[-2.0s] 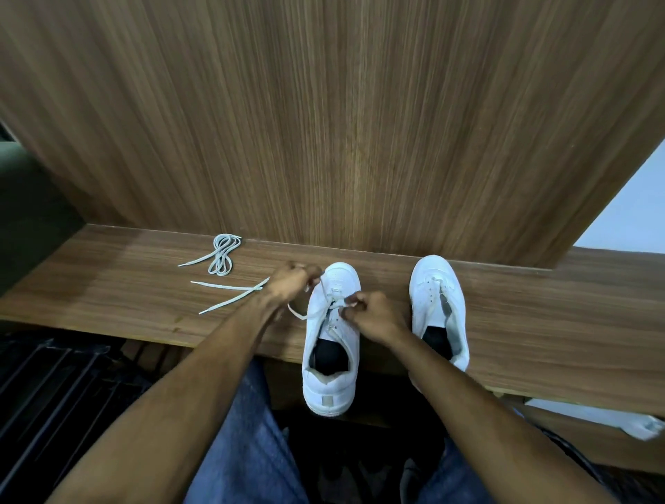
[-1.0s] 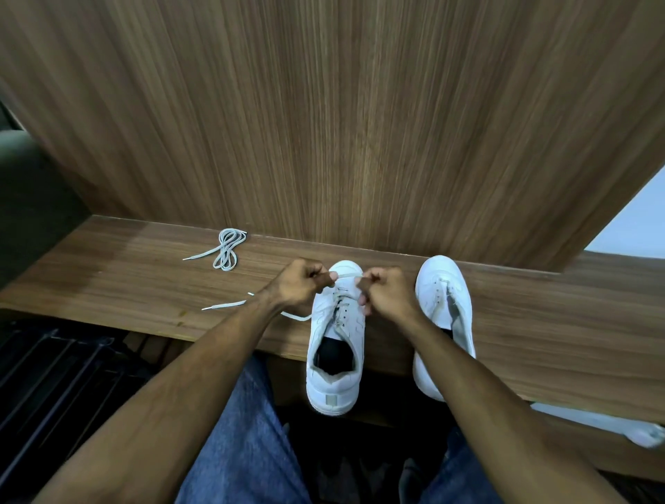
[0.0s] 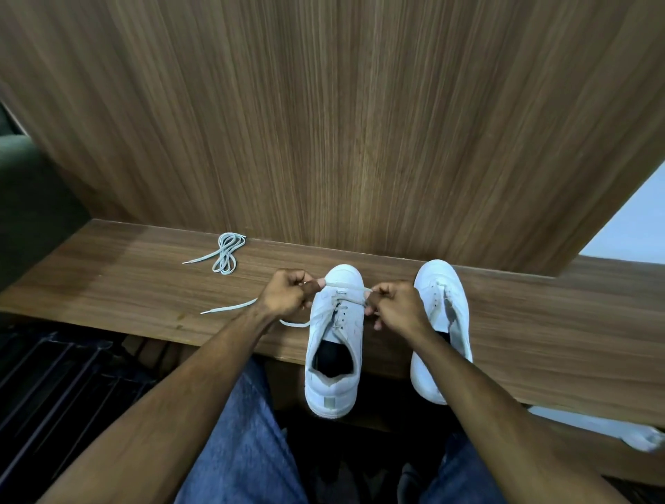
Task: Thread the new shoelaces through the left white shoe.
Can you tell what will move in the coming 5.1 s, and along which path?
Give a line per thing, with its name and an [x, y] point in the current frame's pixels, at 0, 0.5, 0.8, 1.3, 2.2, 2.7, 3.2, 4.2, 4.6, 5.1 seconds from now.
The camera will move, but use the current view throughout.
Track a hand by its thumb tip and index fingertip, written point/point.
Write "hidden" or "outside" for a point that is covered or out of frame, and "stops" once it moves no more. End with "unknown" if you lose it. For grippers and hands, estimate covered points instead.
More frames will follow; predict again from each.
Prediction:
white shoelace: [334, 297] [332, 297] [339, 303] [346, 304] [347, 303] [347, 303] [350, 303] [340, 307] stops
left hand: [325, 281]/[316, 292] [316, 250]/[307, 252] [336, 289]/[340, 287] [346, 303]/[351, 304] [340, 309]/[338, 309] [343, 307]/[340, 303] [346, 306]/[344, 307] [335, 310]/[330, 310] stops
right hand: [367, 293]/[366, 304] [324, 336]/[335, 302] [344, 325]/[347, 318] [361, 328]/[349, 327] [362, 329]/[349, 321] [361, 328]/[351, 323] [359, 308]/[351, 315] [360, 313]/[357, 314] [415, 262]/[413, 256] [359, 322]/[359, 313]

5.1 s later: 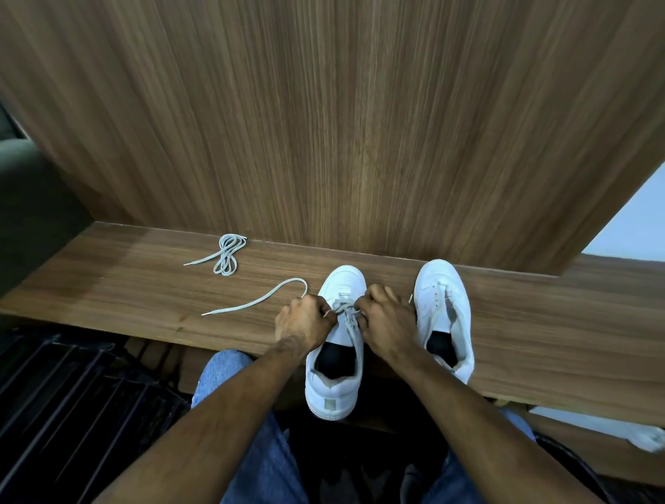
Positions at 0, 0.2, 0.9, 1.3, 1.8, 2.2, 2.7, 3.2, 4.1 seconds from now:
white shoelace: [342, 308] [343, 306] [341, 307] [342, 307] [341, 308] [341, 308] [365, 294] [343, 302] [343, 306]
left hand: [336, 310]/[330, 311] [334, 309]/[328, 311] [335, 309]/[327, 312] [325, 307]/[330, 319] [310, 307]/[302, 307] [311, 301]/[311, 299] [370, 293]/[374, 306] [339, 293]/[337, 304] [338, 304]/[339, 312]
right hand: [360, 323]/[360, 313] [374, 296]/[370, 299] [364, 313]/[361, 313] [380, 313]/[373, 299] [376, 327]/[376, 324] [377, 315]/[366, 300] [386, 257]/[386, 245] [358, 304]/[354, 291] [370, 304]/[366, 309]

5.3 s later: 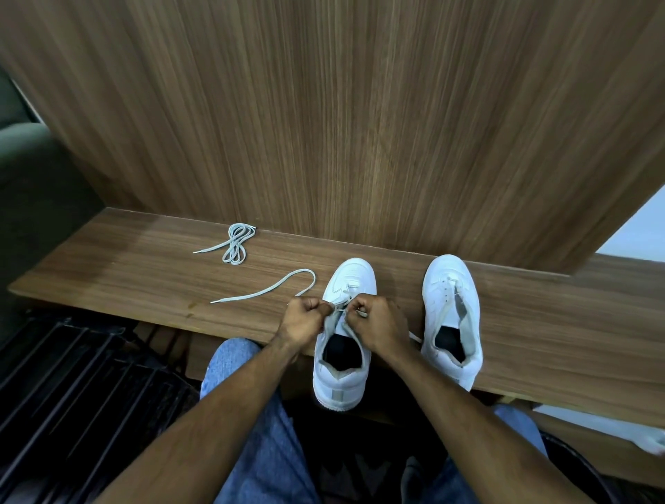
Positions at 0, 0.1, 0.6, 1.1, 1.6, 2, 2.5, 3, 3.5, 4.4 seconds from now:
white shoelace: [340, 308] [340, 307] [338, 308] [320, 299] [336, 301] [318, 298] [325, 291] [313, 305] [332, 305] [343, 295]
left hand: [332, 308]/[336, 316] [331, 309]/[338, 314] [335, 304]/[331, 309] [278, 260]/[279, 255] [321, 276]/[322, 279] [318, 275]/[317, 294] [286, 235]/[287, 236] [305, 270]/[300, 270] [333, 296]/[330, 305] [309, 273]/[308, 278]
right hand: [351, 311]/[349, 312] [351, 312]/[348, 314] [344, 308]/[343, 306] [347, 319]/[359, 323] [342, 325]/[355, 323] [342, 325]/[353, 321] [341, 325]/[358, 326] [339, 325]/[359, 330] [341, 326]/[356, 330] [398, 284]/[396, 284]

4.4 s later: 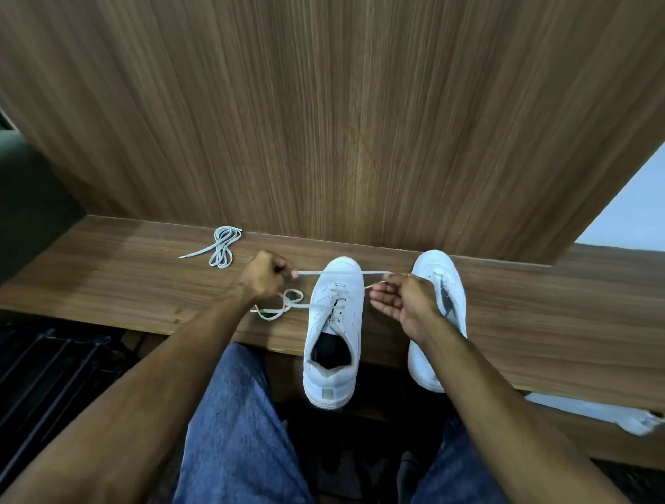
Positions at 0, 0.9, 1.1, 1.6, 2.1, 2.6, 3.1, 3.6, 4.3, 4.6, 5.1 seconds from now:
white shoelace: [330, 293] [331, 295] [330, 295] [328, 295] [338, 305] [341, 304] [343, 305] [343, 304] [339, 305] [340, 299] [338, 306]
left hand: [296, 273]/[295, 278] [291, 255]/[287, 261] [282, 232]/[278, 234] [314, 272]/[326, 271] [338, 311]/[340, 312] [341, 304]/[340, 301] [343, 305]/[340, 305] [342, 310]/[341, 303] [330, 311]/[320, 316] stops
right hand: [385, 280]/[382, 280] [393, 272]/[386, 270] [378, 283]/[371, 280] [326, 336]/[339, 313] [352, 312]/[346, 308] [360, 320]/[349, 320] [357, 321]/[349, 320] [361, 308]/[351, 313] [357, 313]/[349, 305] [393, 253]/[386, 254] [357, 317]/[348, 303]

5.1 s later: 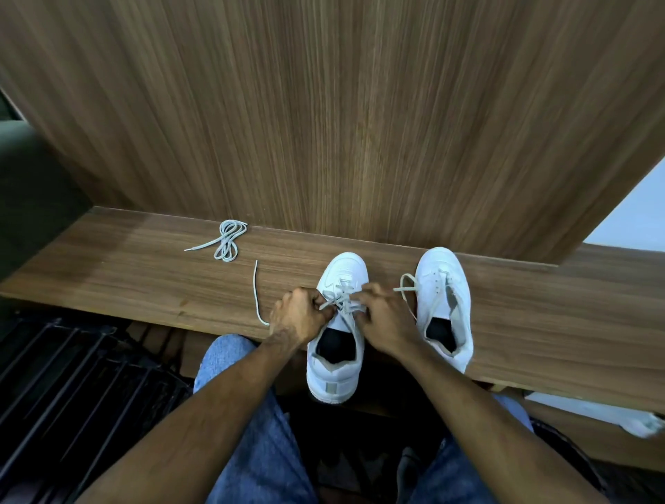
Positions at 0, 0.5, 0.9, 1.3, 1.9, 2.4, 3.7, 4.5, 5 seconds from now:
white shoelace: [342, 301] [345, 298] [342, 300] [342, 300] [363, 287] [342, 299] [344, 303] [332, 307] [329, 310]
left hand: [336, 305]/[322, 313] [337, 307]/[326, 309] [326, 309]/[330, 313] [316, 296]/[311, 299] [374, 289]/[364, 303] [326, 282]/[322, 290] [336, 311]/[333, 311] [329, 301]/[323, 309] [314, 297]/[322, 302]
right hand: [361, 313]/[352, 299] [406, 280]/[395, 275] [359, 308]/[358, 313] [377, 312]/[372, 313] [383, 252]/[382, 242] [401, 280]/[395, 270] [364, 301]/[353, 296] [335, 301]/[333, 304] [333, 309]/[339, 301]

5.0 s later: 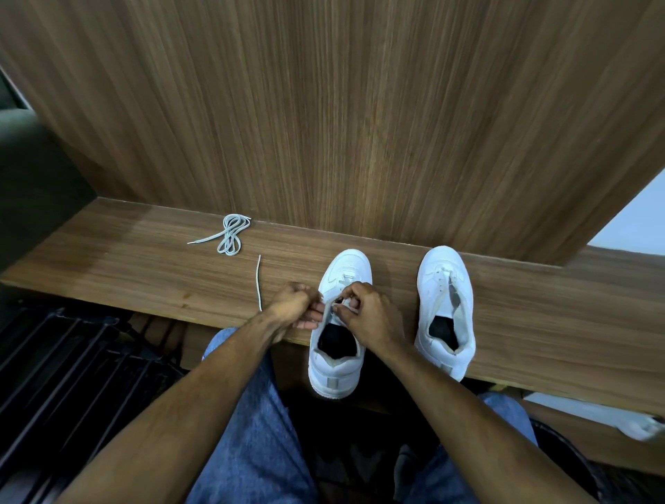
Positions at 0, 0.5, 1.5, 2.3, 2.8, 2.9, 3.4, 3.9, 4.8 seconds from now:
white shoelace: [332, 306] [319, 293] [324, 296] [312, 293] [329, 297] [328, 298] [335, 279] [340, 286] [339, 288]
left hand: [317, 293]/[325, 298] [281, 259]/[293, 258] [325, 282]/[321, 300] [302, 256]/[284, 262] [331, 295]/[326, 302] [326, 291]/[325, 295] [357, 225]/[359, 221] [283, 259]/[290, 264] [315, 254]/[309, 258]
right hand: [336, 305]/[342, 297] [341, 323]/[368, 332] [340, 324]/[363, 332] [340, 322]/[361, 331] [340, 322]/[363, 332] [338, 323]/[362, 333] [347, 253]/[345, 253] [402, 280]/[398, 279] [381, 288]/[374, 292]

